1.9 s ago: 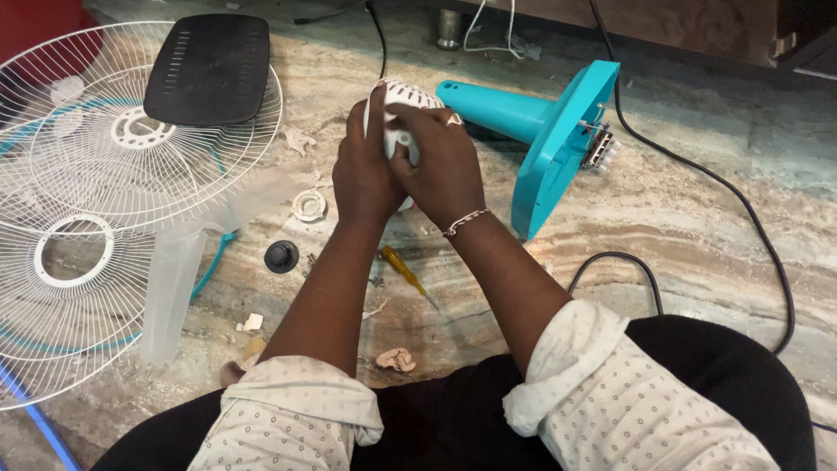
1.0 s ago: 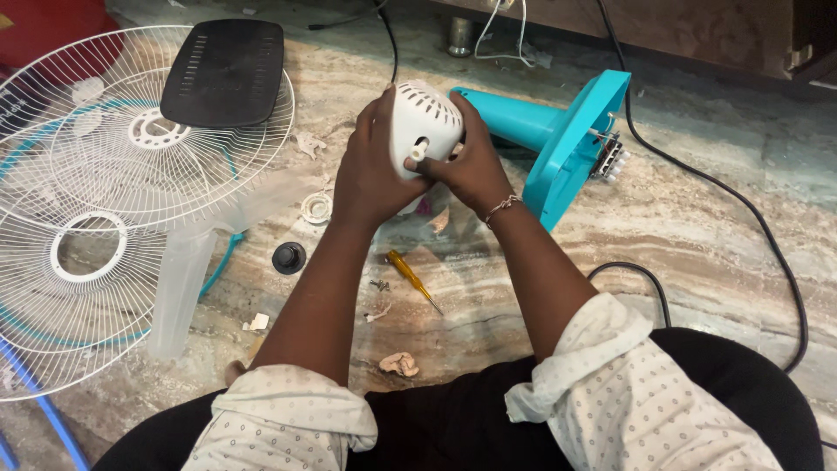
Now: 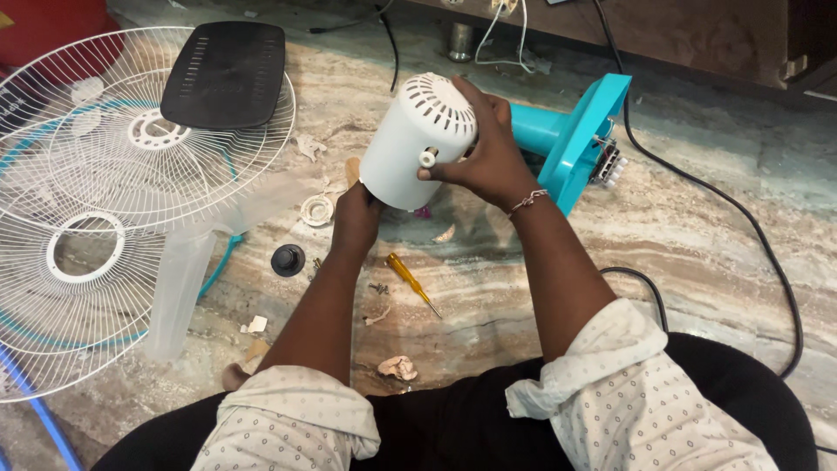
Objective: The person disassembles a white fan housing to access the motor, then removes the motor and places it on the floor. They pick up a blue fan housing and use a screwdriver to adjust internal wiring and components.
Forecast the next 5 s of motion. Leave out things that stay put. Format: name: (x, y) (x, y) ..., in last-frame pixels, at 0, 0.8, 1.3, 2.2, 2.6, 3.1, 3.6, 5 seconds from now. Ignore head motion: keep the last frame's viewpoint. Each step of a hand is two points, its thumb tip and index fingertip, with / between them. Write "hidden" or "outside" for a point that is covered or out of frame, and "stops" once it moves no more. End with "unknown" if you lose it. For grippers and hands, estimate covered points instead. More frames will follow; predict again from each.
white vented motor housing: (416, 141) (419, 137) (429, 143) (410, 233) (384, 250) (392, 288) stops
grey fan motor with black gearbox: (373, 199) (378, 198) (368, 191) (364, 137) (381, 136) (404, 149) (418, 172) (393, 142)
small white oscillation knob: (428, 158) hidden hidden (350, 102) (379, 106) (432, 144) (456, 210) (387, 185)
left hand: (383, 195)/(379, 184) (383, 191)/(384, 178) (392, 191)/(389, 174) (344, 142)/(361, 172) (363, 148)/(371, 160) (396, 167)/(381, 152) (410, 204)/(395, 146) (380, 181)/(369, 197)
right hand: (425, 182)/(456, 77) (418, 159)/(468, 81) (439, 162)/(470, 90) (416, 206)/(424, 178) (398, 204)/(408, 200) (460, 145)/(452, 158) (465, 145)/(441, 192) (417, 141)/(407, 148)

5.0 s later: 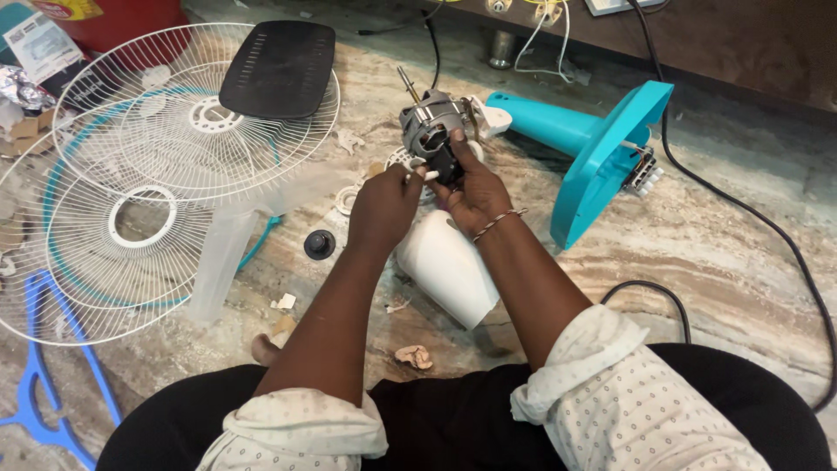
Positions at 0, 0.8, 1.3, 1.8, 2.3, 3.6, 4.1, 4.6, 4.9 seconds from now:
grey fan motor with black gearbox: (435, 135) (436, 152) (437, 148) (433, 142) stops
small white oscillation knob: (426, 175) (427, 177) (425, 168) stops
left hand: (421, 171)/(408, 186) (416, 167)/(414, 180) (415, 154)/(413, 178) (419, 151)/(416, 172) (429, 173)/(416, 160) (415, 143)/(413, 178) (416, 148)/(413, 183) (421, 164)/(414, 157) (412, 157)/(405, 178)
right hand: (459, 135)/(447, 142) (458, 141)/(449, 154) (439, 179)/(464, 157) (442, 177)/(455, 125) (444, 175)/(459, 129) stops

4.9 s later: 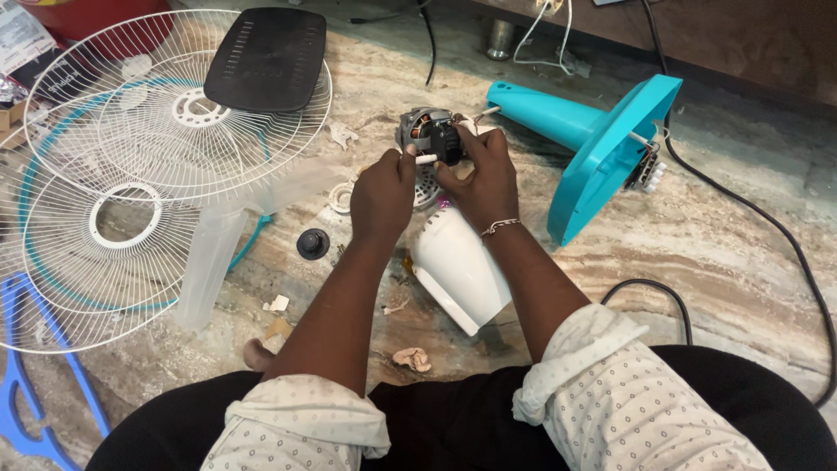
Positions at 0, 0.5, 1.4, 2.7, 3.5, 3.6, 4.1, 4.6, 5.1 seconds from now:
grey fan motor with black gearbox: (430, 135) (438, 132) (440, 130) (434, 132) (436, 125) (438, 125) (447, 126) (443, 127) (439, 130)
small white oscillation knob: (421, 160) (415, 154) (425, 151) (421, 154) (432, 143) (439, 144) stops
left hand: (410, 153)/(403, 175) (418, 158)/(405, 144) (417, 140)/(411, 163) (418, 147)/(409, 151) (423, 130)/(416, 137) (430, 133)/(421, 139) (446, 158)/(447, 130) (445, 141)/(430, 147) (441, 143)/(435, 142)
right hand: (440, 169)/(458, 126) (445, 165)/(464, 122) (446, 162)/(466, 120) (440, 169)/(458, 121) (444, 159)/(445, 124) (446, 154)/(446, 123) (470, 155)/(457, 124) (464, 158)/(448, 127) (463, 161)/(446, 129)

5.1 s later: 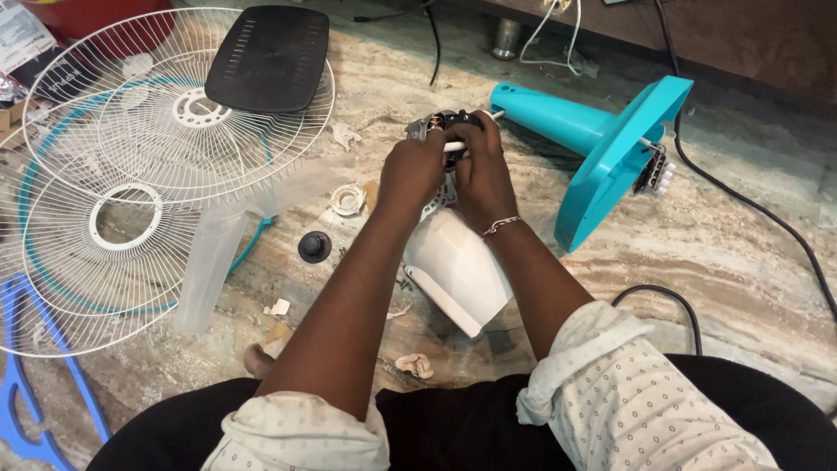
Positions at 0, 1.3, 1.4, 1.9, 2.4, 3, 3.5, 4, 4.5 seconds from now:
small white oscillation knob: (450, 147) (447, 153) (444, 154) stops
left hand: (446, 144)/(441, 143) (450, 165)/(442, 147) (448, 167)/(441, 145) (437, 163)/(440, 138) (450, 159)/(421, 129) (445, 163)/(431, 140) (431, 148)/(427, 159) (445, 159)/(438, 142) (435, 147)/(424, 146)
right hand: (469, 162)/(452, 130) (473, 162)/(466, 120) (471, 161)/(472, 114) stops

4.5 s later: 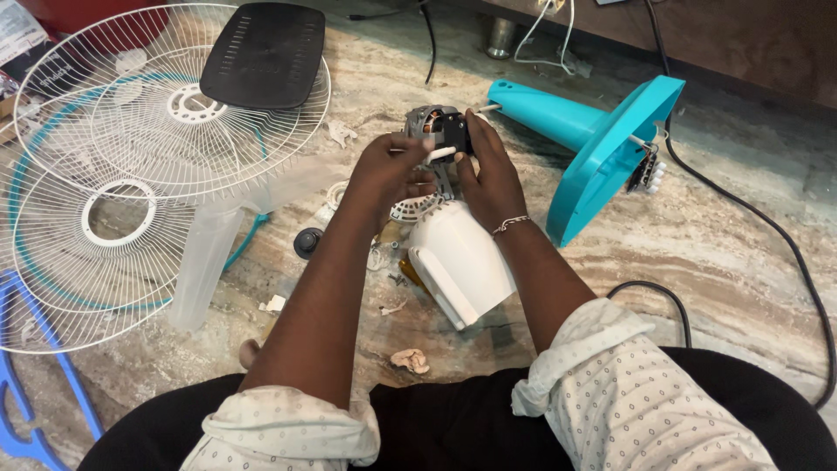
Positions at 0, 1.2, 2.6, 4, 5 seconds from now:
left hand: (428, 147)/(418, 146) (423, 138)/(415, 151) (434, 166)/(440, 143) (440, 156)/(432, 158) (432, 158)/(424, 146)

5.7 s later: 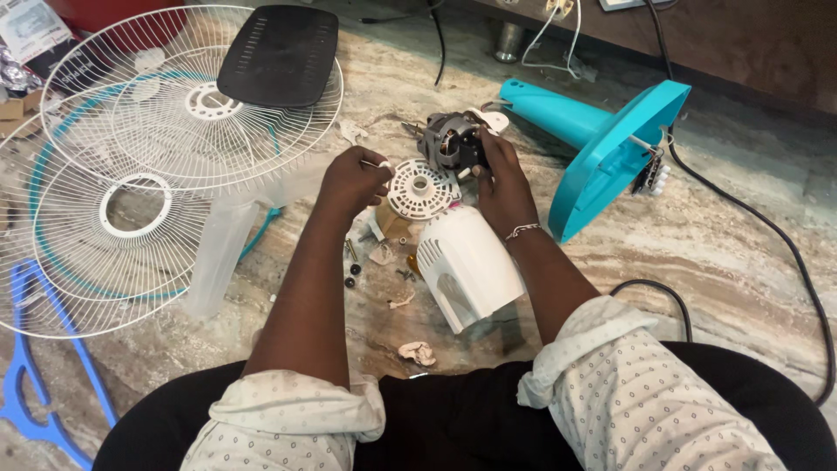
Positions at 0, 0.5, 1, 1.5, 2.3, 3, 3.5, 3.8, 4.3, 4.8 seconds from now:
grey fan motor with black gearbox: (452, 143) (453, 148) (456, 145) (454, 138) (454, 138) (456, 144) (446, 132) (423, 109) (415, 107) (416, 103)
small white oscillation knob: (385, 166) (374, 200) hidden hidden hidden hidden hidden hidden hidden hidden
left hand: (392, 172)/(383, 165) (379, 208)/(372, 195) (408, 170)/(397, 158) (426, 107)/(458, 147) (445, 153)/(445, 155) (445, 168)/(438, 164) (451, 160)/(432, 140) (410, 144)/(393, 125) (422, 143)/(397, 128) (417, 147)/(401, 130)
right hand: (476, 172)/(478, 126) (474, 186)/(477, 134) (476, 146)/(494, 100) (539, 116)/(507, 74) (478, 135)/(476, 82) (493, 153)/(505, 147) (465, 169)/(468, 141) (444, 173)/(459, 134) (445, 173)/(463, 147) (461, 146)/(460, 135)

